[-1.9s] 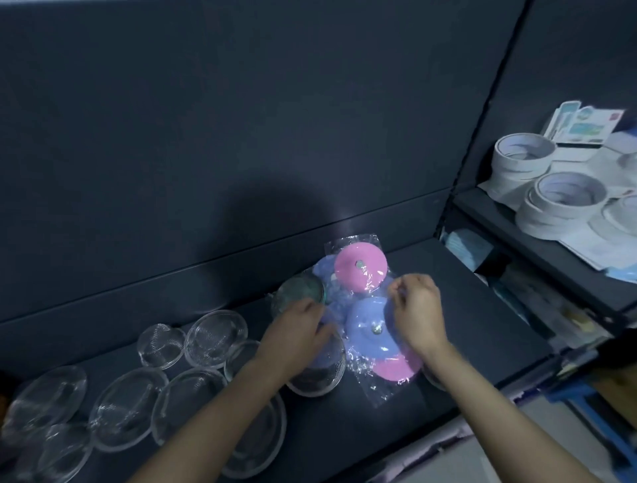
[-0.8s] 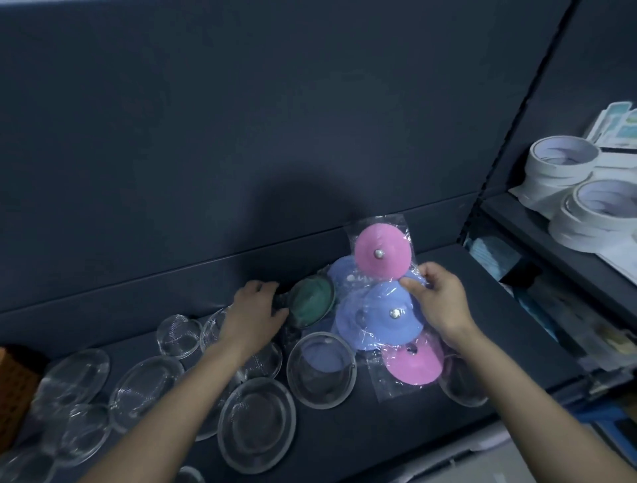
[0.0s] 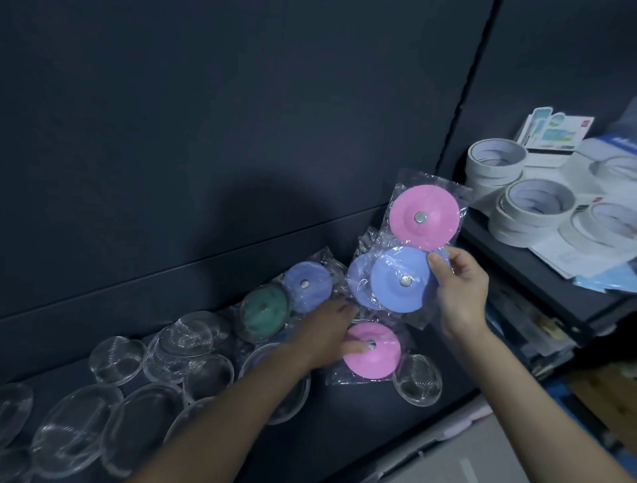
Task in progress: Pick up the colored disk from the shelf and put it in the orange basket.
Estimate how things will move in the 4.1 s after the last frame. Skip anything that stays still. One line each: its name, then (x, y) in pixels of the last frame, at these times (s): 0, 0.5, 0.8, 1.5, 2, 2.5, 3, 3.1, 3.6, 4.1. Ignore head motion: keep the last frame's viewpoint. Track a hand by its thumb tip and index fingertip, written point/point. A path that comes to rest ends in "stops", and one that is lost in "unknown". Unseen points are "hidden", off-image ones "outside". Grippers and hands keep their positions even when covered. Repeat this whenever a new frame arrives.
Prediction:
pink disk in clear wrapper: (423, 217) (444, 216) (436, 223) (404, 244) (408, 245) (384, 219) (245, 270) (228, 276) (114, 298) (105, 304)
pink disk in clear wrapper: (371, 349) (355, 331) (310, 282) (324, 299) (323, 299) (293, 267) (191, 324) (175, 331) (67, 363) (64, 368)
blue disk in clear wrapper: (404, 280) (420, 278) (419, 287) (399, 309) (401, 311) (383, 291) (266, 344) (251, 353) (161, 364) (156, 366)
blue disk in clear wrapper: (364, 280) (375, 280) (373, 288) (360, 317) (359, 321) (333, 312) (252, 399) (235, 407) (159, 418) (156, 421)
green disk in clear wrapper: (264, 311) (264, 311) (264, 311) (264, 311) (264, 311) (264, 311) (257, 324) (256, 326) (251, 335) (254, 335)
blue disk in clear wrapper: (307, 285) (307, 285) (307, 285) (307, 285) (311, 270) hidden hidden hidden (182, 317) (173, 320)
left hand: (366, 346)/(356, 304) (355, 337)/(343, 315) (314, 287)/(299, 279) (326, 313)/(292, 273) (325, 310)/(295, 269) (314, 283)/(301, 259) (252, 336)/(241, 299) (233, 344)/(224, 306) (136, 361)/(131, 328) (131, 368)/(122, 335)
right hand: (431, 253)/(428, 252) (449, 255)/(448, 256) (444, 262)/(445, 261) (419, 279)/(417, 279) (421, 281)/(419, 280) (397, 260)/(401, 267) (272, 299)/(278, 312) (270, 293)/(271, 311) (262, 337)/(295, 313) (301, 320)/(299, 326)

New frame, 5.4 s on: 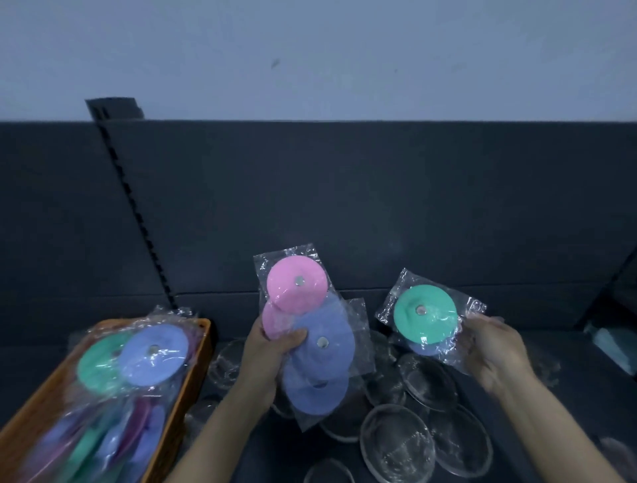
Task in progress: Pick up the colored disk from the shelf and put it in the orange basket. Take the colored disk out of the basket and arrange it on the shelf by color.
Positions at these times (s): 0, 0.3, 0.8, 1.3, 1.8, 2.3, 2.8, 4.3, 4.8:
orange plastic basket: (105, 408) (105, 408) (105, 408) (105, 408) (105, 408) (105, 408) (163, 428) outside outside
pink disk in clear wrapper: (298, 283) (239, 271) (106, 296) (63, 342) (72, 346) (65, 350) (73, 349) outside outside
pink disk in clear wrapper: (277, 320) (212, 312) (66, 345) (14, 386) (37, 386) (30, 397) (34, 395) outside outside
blue disk in clear wrapper: (322, 343) (265, 337) (129, 369) (67, 410) (82, 414) (75, 420) (74, 420) outside outside
blue disk in clear wrapper: (316, 388) (252, 389) (114, 429) (39, 475) (55, 473) (47, 476) (40, 478) outside outside
green disk in clear wrapper: (425, 314) (343, 305) (223, 310) (183, 306) (106, 363) (119, 371) (123, 373) outside outside
blue disk in clear wrapper: (428, 346) (354, 332) (277, 334) (194, 336) (118, 395) (115, 397) (115, 392) outside outside
blue disk in clear wrapper: hidden (277, 297) (159, 323) hidden hidden hidden hidden hidden hidden
blue disk in clear wrapper: (154, 354) (154, 354) (154, 354) (154, 354) (154, 354) (154, 354) (164, 336) outside outside
left hand: (310, 336)/(300, 308) (246, 330)/(242, 303) (112, 363)/(104, 334) (48, 399)/(39, 377) (53, 394)/(32, 355) (51, 396)/(53, 355) (31, 389)/(59, 386) outside outside
right hand: (458, 323)/(465, 317) (375, 312)/(376, 306) (264, 312)/(259, 303) (229, 311)/(224, 298) (142, 361)/(153, 332) (128, 384)/(161, 345) (131, 372)/(177, 360) outside outside

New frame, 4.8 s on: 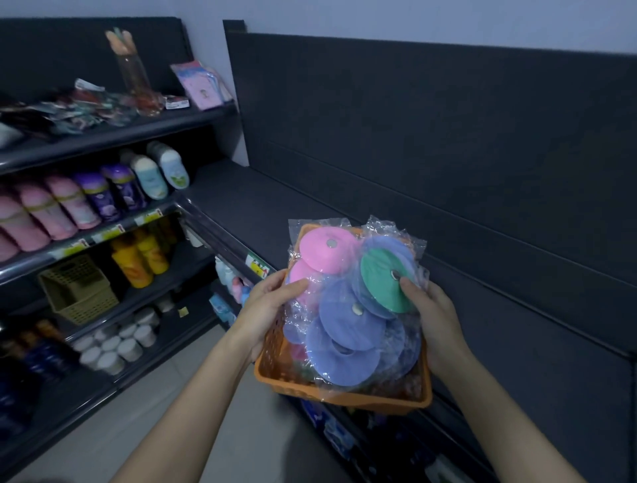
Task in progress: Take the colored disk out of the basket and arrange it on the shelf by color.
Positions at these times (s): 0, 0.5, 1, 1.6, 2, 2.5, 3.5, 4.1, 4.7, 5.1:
orange plastic basket: (346, 331) (305, 267) (287, 228) (279, 219) (295, 224) (303, 230) stops
pink disk in clear wrapper: (329, 248) (292, 203) (284, 177) (290, 174) (303, 180) (311, 181) stops
pink disk in clear wrapper: (305, 279) (272, 226) (264, 192) (266, 181) (280, 186) (285, 192) stops
blue disk in clear wrapper: (353, 314) (306, 246) (285, 205) (270, 193) (284, 198) (284, 195) (284, 195) (284, 195) (285, 153) (255, 132)
blue disk in clear wrapper: (342, 359) (294, 275) (271, 222) (247, 200) (261, 203) (258, 199) (258, 199) (258, 199) (271, 145) (259, 159)
green disk in clear wrapper: (387, 280) (333, 221) (310, 190) (299, 190) (313, 194) (316, 196) (332, 201) (325, 200) (329, 169) (305, 146)
blue disk in clear wrapper: (361, 292) (314, 232) (294, 197) (283, 190) (298, 195) (303, 198) (324, 199) (317, 199) (318, 166) (293, 147)
blue disk in clear wrapper: (386, 247) (336, 199) (319, 175) (317, 181) (332, 186) (335, 195) stops
left hand: (308, 287)/(312, 277) (273, 228)/(277, 225) (264, 192)/(269, 193) (262, 180)/(271, 181) (278, 188)/(285, 187) (283, 182)/(286, 173) (288, 206)/(293, 192) (265, 219)/(290, 205) (275, 163)/(289, 148) (251, 137)/(258, 139)
right hand: (399, 281)/(395, 275) (344, 222)/(345, 221) (318, 191)/(320, 193) (303, 190)/(312, 197) (316, 194)/(325, 198) (318, 196)/(349, 187) (318, 210)/(330, 187) (314, 210)/(323, 189) (316, 172)/(318, 161) (293, 150)/(293, 140)

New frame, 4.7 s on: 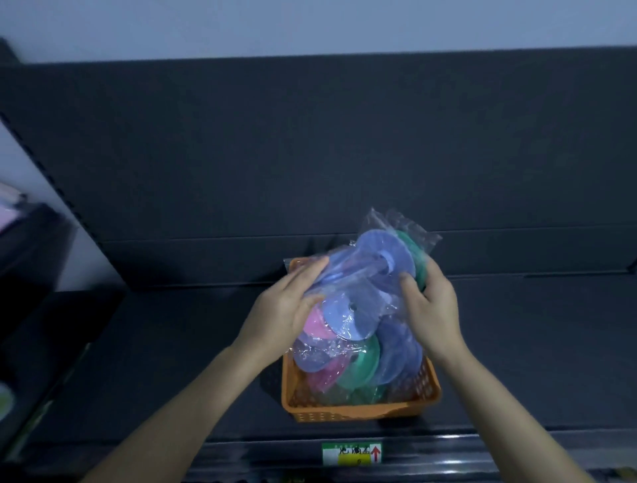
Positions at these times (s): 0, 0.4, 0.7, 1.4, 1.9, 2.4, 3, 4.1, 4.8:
blue disk in clear wrapper: (336, 267) (257, 260) (212, 276) (183, 314) (184, 313) (164, 302) (158, 301) (152, 298) (152, 298)
blue disk in clear wrapper: (348, 277) (278, 297) (237, 310) (164, 331) (148, 330) (147, 319) (119, 319) stops
green disk in clear wrapper: (415, 257) (367, 242) (288, 268) (239, 326) (255, 326) (255, 326) (255, 326) (231, 319) (259, 321)
blue disk in clear wrapper: (386, 259) (333, 250) (263, 276) (231, 345) hidden hidden hidden (227, 342) (237, 334)
left hand: (319, 290)/(321, 254) (250, 272)/(256, 267) (205, 284)/(211, 280) (181, 340)/(185, 309) (160, 320)/(158, 307) (148, 292)/(152, 299) (138, 309)/(138, 296) (157, 325)/(170, 300) (222, 350)/(230, 313)
right hand: (405, 272)/(398, 254) (355, 258)/(347, 243) (277, 281)/(273, 261) (213, 356)/(241, 316) (193, 339)/(199, 344) (204, 312)/(199, 320) (198, 312)/(203, 301) (225, 330)/(236, 311) (252, 329)/(269, 309)

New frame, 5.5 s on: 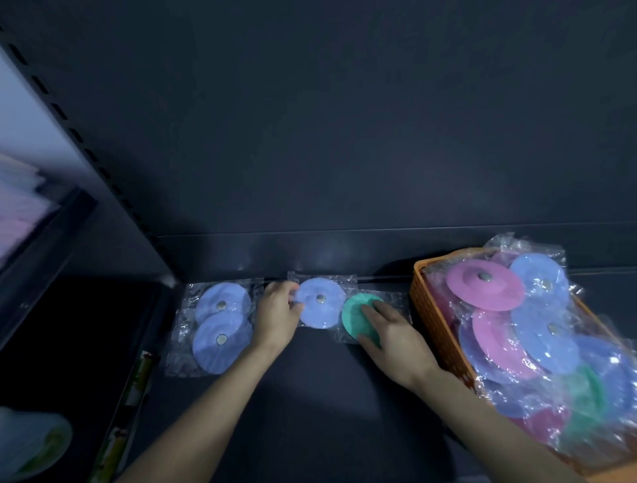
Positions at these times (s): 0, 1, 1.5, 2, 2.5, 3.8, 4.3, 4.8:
pink disk in clear wrapper: (485, 283) (485, 283) (485, 283) (485, 283) (485, 283) (485, 283) (485, 283) (530, 270)
pink disk in clear wrapper: (500, 342) (500, 342) (500, 342) (500, 342) (500, 342) (500, 342) (500, 342) (563, 343)
green disk in clear wrapper: (362, 315) (341, 316) (312, 301) (318, 302) stops
blue disk in clear wrapper: (320, 302) (275, 336) (225, 367) (205, 390) (204, 379) stops
blue disk in clear wrapper: (546, 336) (546, 336) (546, 336) (546, 336) (546, 336) (546, 336) (546, 336) (534, 312)
left hand: (297, 304)/(297, 291) (244, 335)/(251, 315) (188, 372)/(189, 351) (196, 394)/(165, 364) (199, 376)/(179, 337) (477, 336)/(446, 280) (546, 329)/(518, 270) (594, 311)/(562, 266)
right hand: (360, 332)/(363, 297) (334, 339)/(342, 304) (303, 322)/(310, 288) (239, 394)/(245, 336) (229, 387)/(248, 332) (512, 340)/(513, 297) (569, 333)/(576, 288) (602, 321)/(578, 292)

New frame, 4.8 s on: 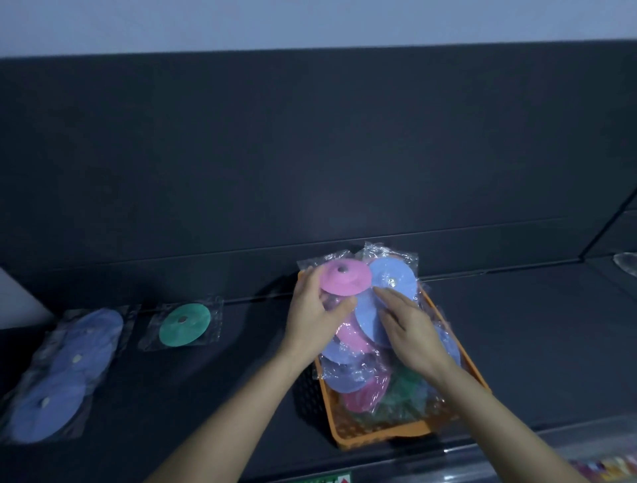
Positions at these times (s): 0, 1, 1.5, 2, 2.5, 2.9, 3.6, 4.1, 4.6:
pink disk in clear wrapper: (344, 276) (271, 287) (223, 320) (181, 314) stops
pink disk in clear wrapper: (351, 332) hidden hidden (125, 351) (125, 351) (125, 351) hidden hidden hidden
blue disk in clear wrapper: (371, 315) (270, 326) (247, 359) (260, 368) (265, 380) (265, 380) (226, 380) (206, 359) (204, 343)
blue disk in clear wrapper: (392, 279) (379, 277) (336, 268) (318, 281) (303, 305) (331, 277) (286, 312) (303, 317) (302, 351)
blue disk in clear wrapper: (338, 349) (338, 349) (296, 321) (259, 323) (278, 342) (271, 312) (223, 354) (225, 365) (201, 378)
left hand: (358, 300)/(339, 266) (253, 306)/(252, 289) (233, 333)/(234, 316) (210, 350)/(208, 326) (266, 371)/(250, 348) (262, 372)/(241, 335) (197, 341)/(190, 347) (210, 368)/(197, 366) (187, 360)/(184, 356)
right hand: (384, 311)/(372, 289) (357, 304)/(374, 267) (334, 286)/(316, 256) (289, 286)/(289, 270) (290, 321)/(278, 299) (303, 275)/(304, 269) (262, 314)/(259, 310) (289, 324)/(287, 304) (279, 335)/(270, 325)

